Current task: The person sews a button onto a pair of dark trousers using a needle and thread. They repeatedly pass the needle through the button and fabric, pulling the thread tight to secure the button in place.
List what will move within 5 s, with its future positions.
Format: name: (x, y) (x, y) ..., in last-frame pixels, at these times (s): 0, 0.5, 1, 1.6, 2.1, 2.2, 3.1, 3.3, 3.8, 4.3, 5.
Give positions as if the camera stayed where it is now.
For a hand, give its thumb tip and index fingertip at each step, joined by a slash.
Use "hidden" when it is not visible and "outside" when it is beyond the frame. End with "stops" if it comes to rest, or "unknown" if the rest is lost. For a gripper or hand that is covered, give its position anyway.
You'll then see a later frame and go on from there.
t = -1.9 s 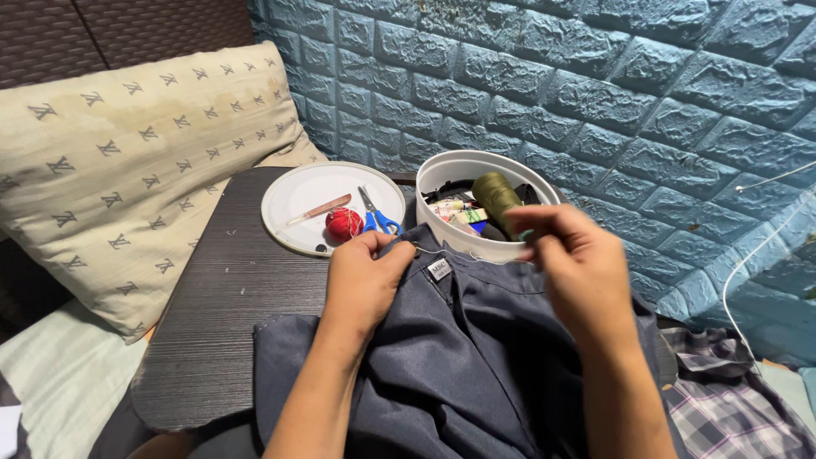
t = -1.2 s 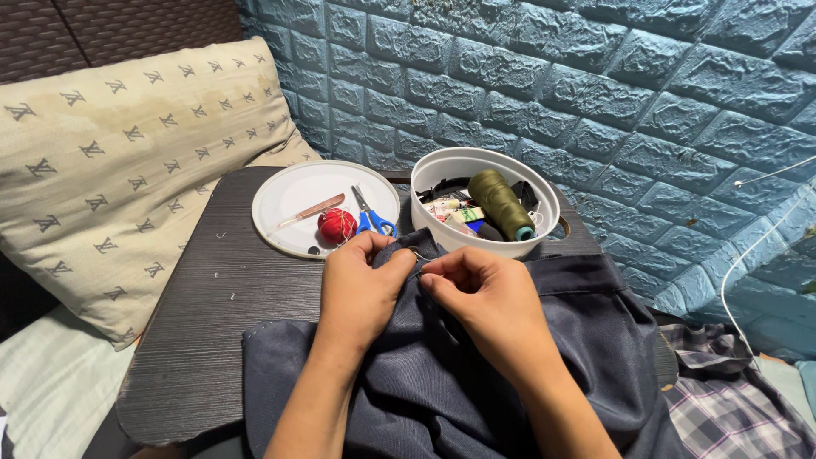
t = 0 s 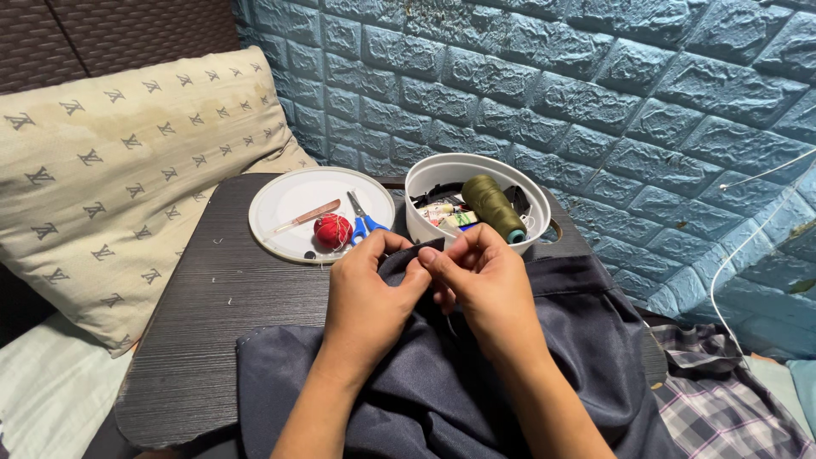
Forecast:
sewing needle with white thread: (420, 259) (422, 247) (425, 247) (589, 181) hidden hidden hidden hidden (459, 209) (449, 225) (441, 234)
right hand: (429, 254)/(447, 255) (435, 242)/(425, 256) (437, 239)/(426, 246) (593, 181)/(577, 166) (452, 265)/(436, 256) (448, 276)/(442, 269) (452, 258)/(429, 241) (439, 274)/(433, 268) (460, 204)/(460, 211) (449, 222)/(458, 221) (485, 228)/(464, 205)

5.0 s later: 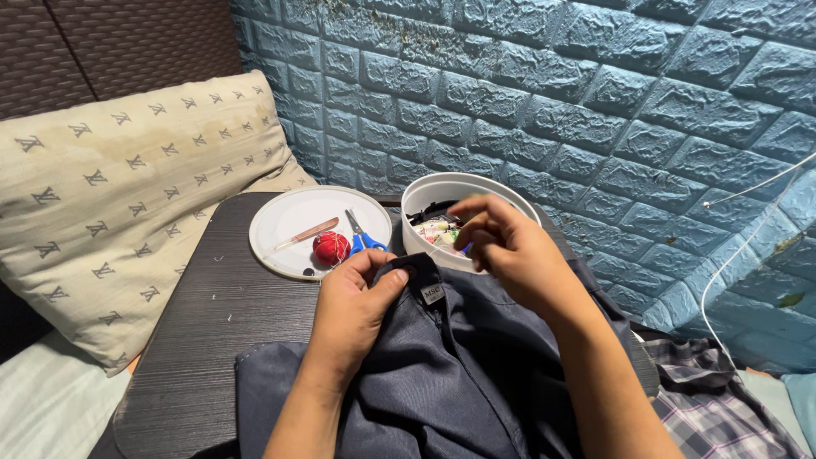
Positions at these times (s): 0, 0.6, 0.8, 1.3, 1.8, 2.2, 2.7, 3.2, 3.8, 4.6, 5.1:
sewing needle with white thread: (434, 249) (426, 257) (425, 257) (418, 260) (409, 264) (401, 268) (400, 272) hidden hidden (488, 255) (443, 272)
right hand: (476, 242)/(456, 221) (435, 274)/(426, 262) (429, 273)/(423, 264) (427, 279)/(419, 270) (434, 261)/(417, 239) (416, 287)/(405, 267) (408, 283)/(405, 272) (638, 203)/(634, 186) (413, 286)/(421, 265) (501, 250)/(501, 254) (494, 250)/(482, 216)

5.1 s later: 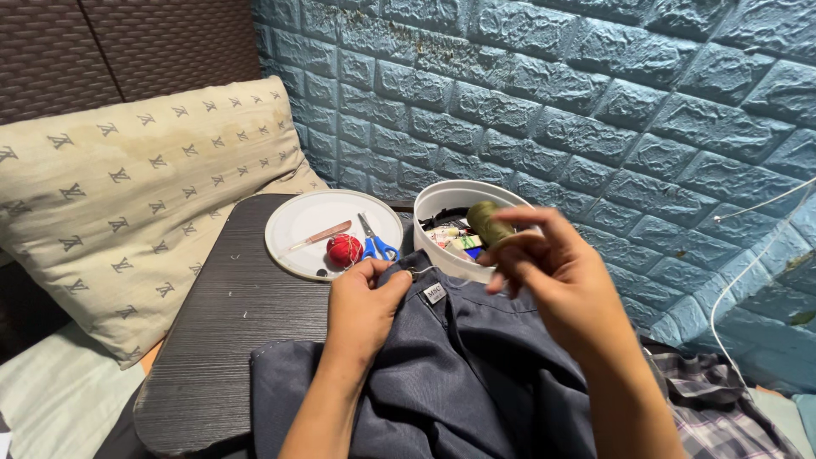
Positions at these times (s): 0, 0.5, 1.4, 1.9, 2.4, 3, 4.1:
sewing needle with white thread: (457, 278) (425, 289) (428, 282) (427, 272) (427, 263) (530, 236) (446, 263)
left hand: (408, 273)/(405, 276) (410, 274)/(407, 276) (426, 280)/(407, 271) (420, 280)/(410, 274) (426, 284)/(418, 274) (417, 276)/(413, 267) (414, 276)/(414, 268)
right hand: (507, 258)/(496, 224) (433, 295)/(431, 290) (433, 288)/(445, 280) (453, 248)/(458, 255) (440, 262)/(434, 272) (540, 232)/(534, 238) (456, 262)/(455, 266)

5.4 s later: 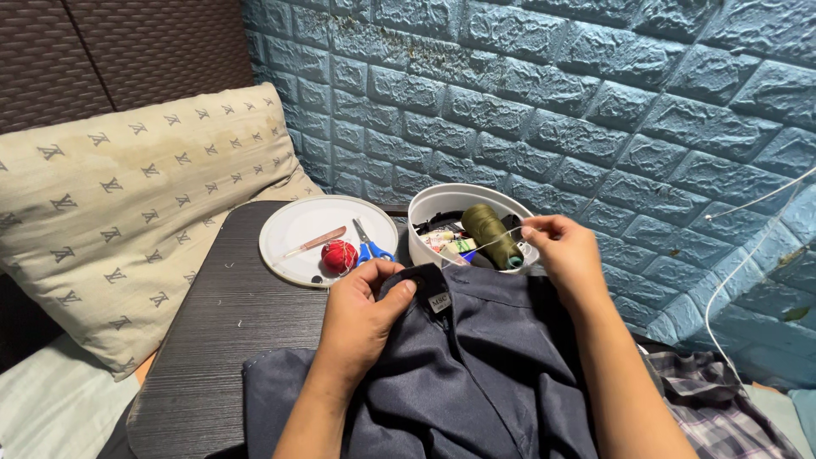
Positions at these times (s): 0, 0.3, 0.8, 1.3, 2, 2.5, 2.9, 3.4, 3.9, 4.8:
dark navy trousers: (459, 370) (460, 371) (458, 380) (456, 386) (458, 380) stops
sewing needle with white thread: (518, 228) (487, 242) (421, 272) (420, 284) (421, 284) (418, 279) (418, 281) (418, 281) (409, 282) hidden
right hand: (529, 231)/(528, 225) (533, 242)/(507, 193) (429, 281)/(427, 273) (431, 292)/(428, 285) (434, 287)/(431, 280) (439, 281)/(433, 252) (430, 289)/(428, 255) (430, 288)/(431, 257) (423, 292)/(414, 280) (460, 267)/(456, 262)

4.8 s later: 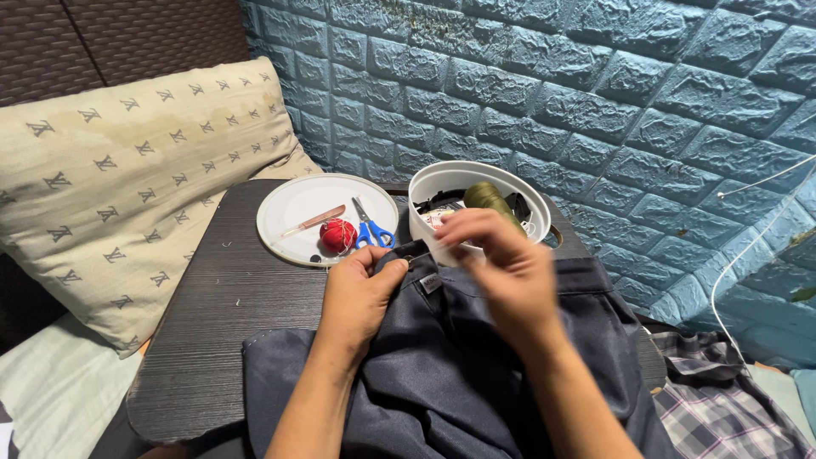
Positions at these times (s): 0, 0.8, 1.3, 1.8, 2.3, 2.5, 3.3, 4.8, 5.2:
sewing needle with white thread: hidden hidden (518, 210) (476, 236) (434, 263) (455, 249) (485, 223) (417, 269) (417, 260)
right hand: (459, 248)/(455, 242) (420, 279)/(418, 257) (528, 205)/(534, 212) (441, 266)/(439, 247) (438, 257)/(444, 263) (464, 249)/(469, 254) (500, 216)/(488, 216) (425, 275)/(430, 267) (445, 227)/(440, 233)

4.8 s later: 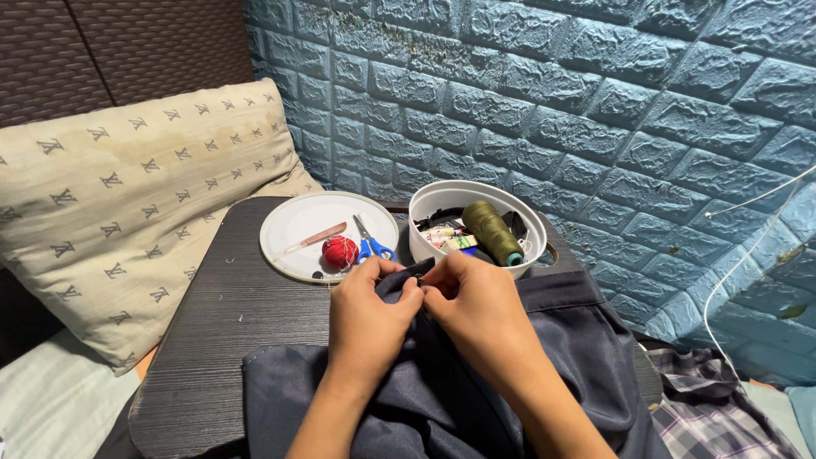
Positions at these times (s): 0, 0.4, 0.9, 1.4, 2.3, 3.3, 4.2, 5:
sewing needle with white thread: (420, 283) (419, 274) (418, 264) (516, 220) hidden hidden (439, 243) (482, 219)
right hand: (428, 289)/(431, 281) (447, 242)/(441, 248) (436, 265)/(424, 270) (530, 208)/(524, 217) (441, 287)/(424, 273) (427, 284)/(412, 283) (438, 244)/(444, 246) (480, 226)/(473, 218)

